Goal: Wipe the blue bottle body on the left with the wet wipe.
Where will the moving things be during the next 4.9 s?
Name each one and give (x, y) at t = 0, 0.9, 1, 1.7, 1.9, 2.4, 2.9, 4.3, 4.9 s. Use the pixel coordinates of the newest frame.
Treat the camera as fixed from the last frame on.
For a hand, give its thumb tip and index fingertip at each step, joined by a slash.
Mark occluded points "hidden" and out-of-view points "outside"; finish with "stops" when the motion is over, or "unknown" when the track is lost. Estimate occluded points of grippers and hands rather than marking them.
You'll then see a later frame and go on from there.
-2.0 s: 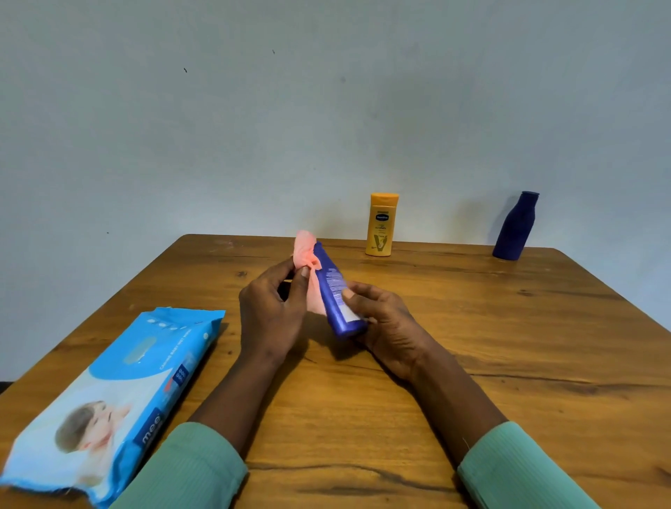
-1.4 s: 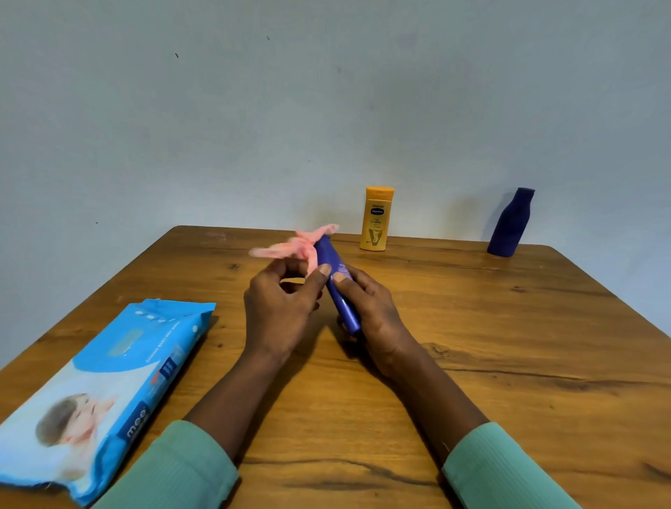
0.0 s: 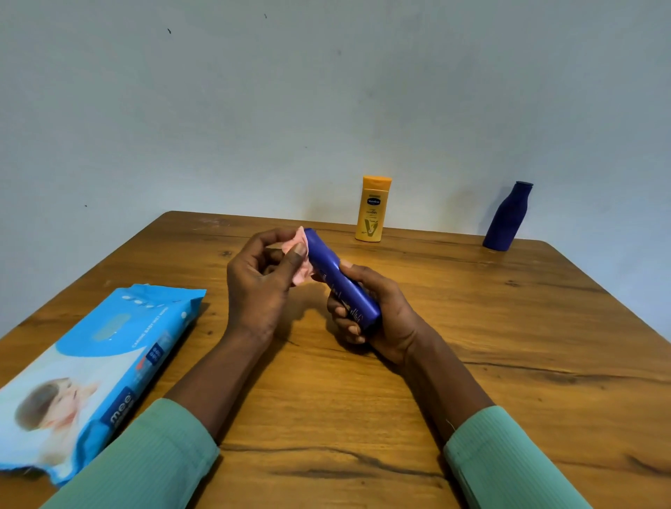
blue Nivea lotion bottle: (341, 281) (353, 262) (356, 278) (378, 270) (378, 268) (357, 265) (361, 270) (368, 270) (368, 270)
pink wet wipe: (299, 257) (373, 275) (348, 267) (368, 290) (379, 289) (372, 291) (355, 286) (363, 291) (336, 278)
left hand: (299, 248)/(293, 230) (367, 282)/(366, 266) (349, 267)/(345, 258) (374, 296)/(374, 282) (373, 300)/(375, 279) (372, 302)/(369, 286) (360, 295)/(354, 281) (378, 305)/(356, 274) (332, 271)/(336, 254)
right hand: (341, 266)/(319, 284) (371, 250)/(335, 260) (370, 251)/(334, 259) (399, 255)/(358, 265) (382, 251)/(354, 269) (351, 266)/(336, 276) (354, 264)/(344, 275) (368, 269)/(345, 272) (378, 265)/(345, 265)

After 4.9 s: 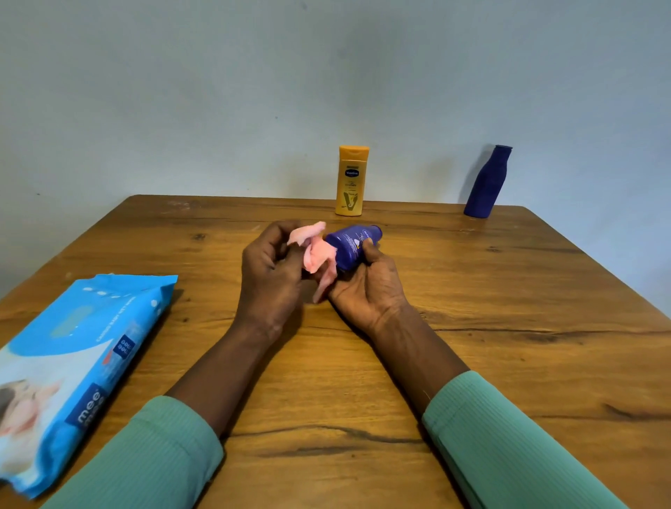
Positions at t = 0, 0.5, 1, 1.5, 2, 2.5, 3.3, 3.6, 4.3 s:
blue Nivea lotion bottle: (350, 245) (352, 240) (359, 243) (318, 247) (313, 238) (312, 247) (340, 256) (341, 250) (338, 256)
pink wet wipe: (317, 254) (329, 259) (324, 245) (281, 219) (288, 202) (284, 210) (327, 219) (324, 210) (325, 219)
left hand: (312, 247)/(315, 229) (319, 263)/(319, 249) (310, 251)/(314, 245) (273, 218)/(272, 202) (297, 220)/(282, 194) (289, 212)/(280, 203) (324, 237)/(320, 206) (335, 229)/(323, 209) (318, 241)/(318, 213)
right hand: (360, 239)/(327, 241) (340, 238)/(326, 240) (339, 244)/(334, 238) (320, 281)/(325, 237) (320, 271)/(321, 214) (321, 274)/(321, 218) (315, 273)/(326, 215) (315, 265)/(325, 218) (309, 265)/(321, 216)

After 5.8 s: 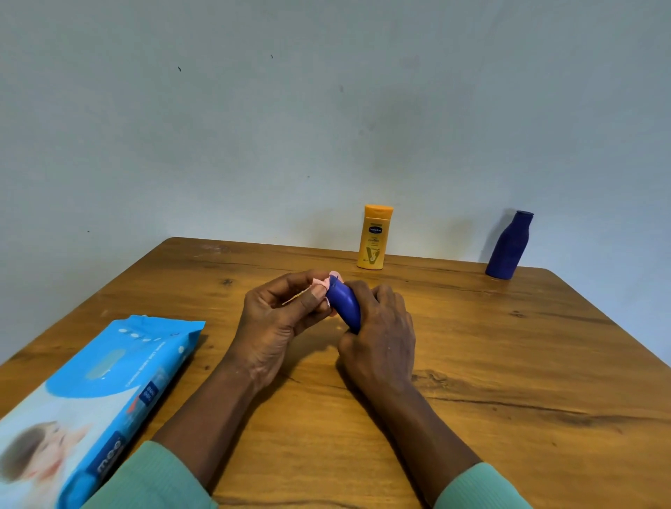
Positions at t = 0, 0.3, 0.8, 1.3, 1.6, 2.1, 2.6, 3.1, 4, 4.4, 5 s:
blue Nivea lotion bottle: (345, 305) (342, 309) (343, 301) (330, 307) (336, 300) (342, 304) (336, 301) (326, 311) (354, 308) (339, 306) (328, 318)
pink wet wipe: (325, 283) (314, 289) (308, 281) (301, 290) (322, 282) (338, 295) (322, 281) (303, 288) (353, 325) (346, 320) (319, 303)
left hand: (324, 295)/(327, 274) (329, 292)/(323, 275) (308, 284)/(318, 275) (307, 285)/(313, 287) (323, 295)/(322, 276) (331, 301)/(333, 280) (320, 290)/(319, 273) (306, 274)/(292, 277) (343, 318)/(348, 312) (346, 330)/(344, 323) (318, 294)/(307, 297)
right hand: (343, 326)/(347, 280) (340, 325)/(341, 280) (337, 325)/(359, 280) (306, 314)/(325, 299) (317, 306)/(334, 290) (315, 314)/(335, 284) (313, 310)/(338, 280) (312, 327)/(321, 291) (362, 287)/(355, 273) (358, 285)/(349, 264) (339, 291)/(329, 280)

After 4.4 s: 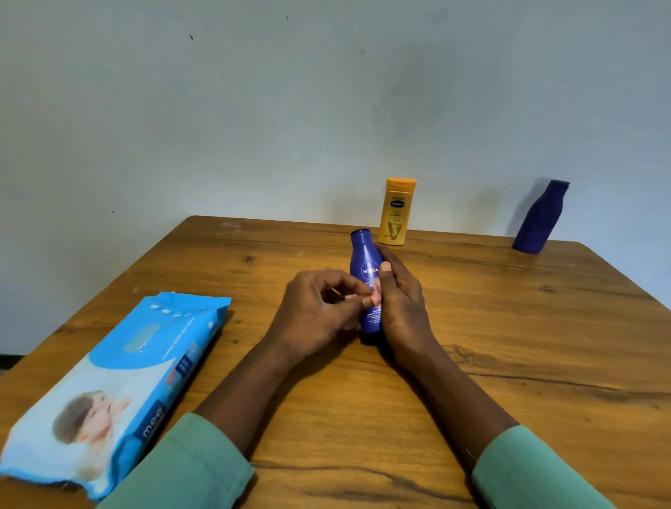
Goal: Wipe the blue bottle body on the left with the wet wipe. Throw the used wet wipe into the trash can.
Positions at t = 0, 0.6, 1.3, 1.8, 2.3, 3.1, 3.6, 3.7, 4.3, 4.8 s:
blue Nivea lotion bottle: (368, 280) (356, 293) (382, 275) (394, 265) (385, 265) (342, 221) (278, 197) (274, 197) (269, 181) (269, 181)
pink wet wipe: (373, 295) (344, 278) (359, 277) (377, 285) (369, 288) (343, 293) (342, 289) (336, 289) (316, 292) (290, 204)
left hand: (373, 305)/(370, 298) (343, 269)/(332, 272) (355, 293)/(346, 283) (376, 302)/(379, 290) (372, 301)/(366, 295) (339, 292)/(339, 287) (339, 276)/(332, 279) (334, 276)/(327, 279) (313, 298)/(314, 280) (263, 219)/(273, 199)
right hand: (384, 259)/(375, 238) (364, 266)/(353, 254) (375, 261)/(366, 261) (383, 256)/(366, 265) (376, 260)/(361, 265) (333, 233)/(343, 218) (282, 214)/(294, 192) (279, 216)/(291, 196) (334, 259)/(332, 248) (352, 290)/(372, 269)

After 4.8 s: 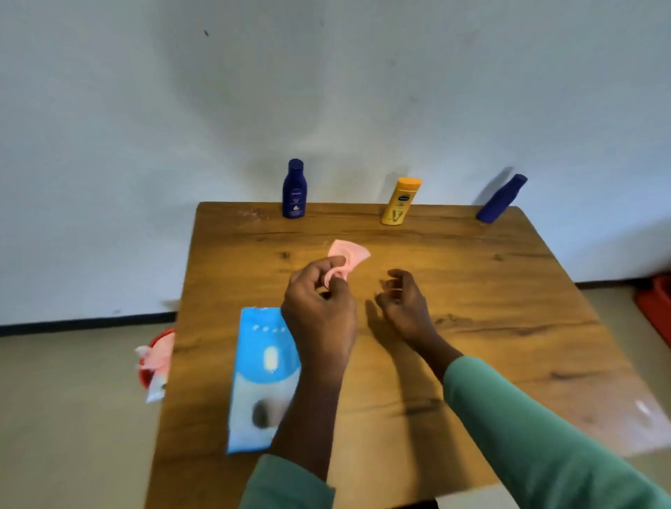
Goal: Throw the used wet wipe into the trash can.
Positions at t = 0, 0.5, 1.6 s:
pink wet wipe: (345, 258) outside (138, 377)
left hand: (328, 280)/(335, 262) outside (117, 402)/(130, 375)
right hand: (377, 300)/(389, 277) (125, 460)/(125, 428) (123, 437)/(155, 401)

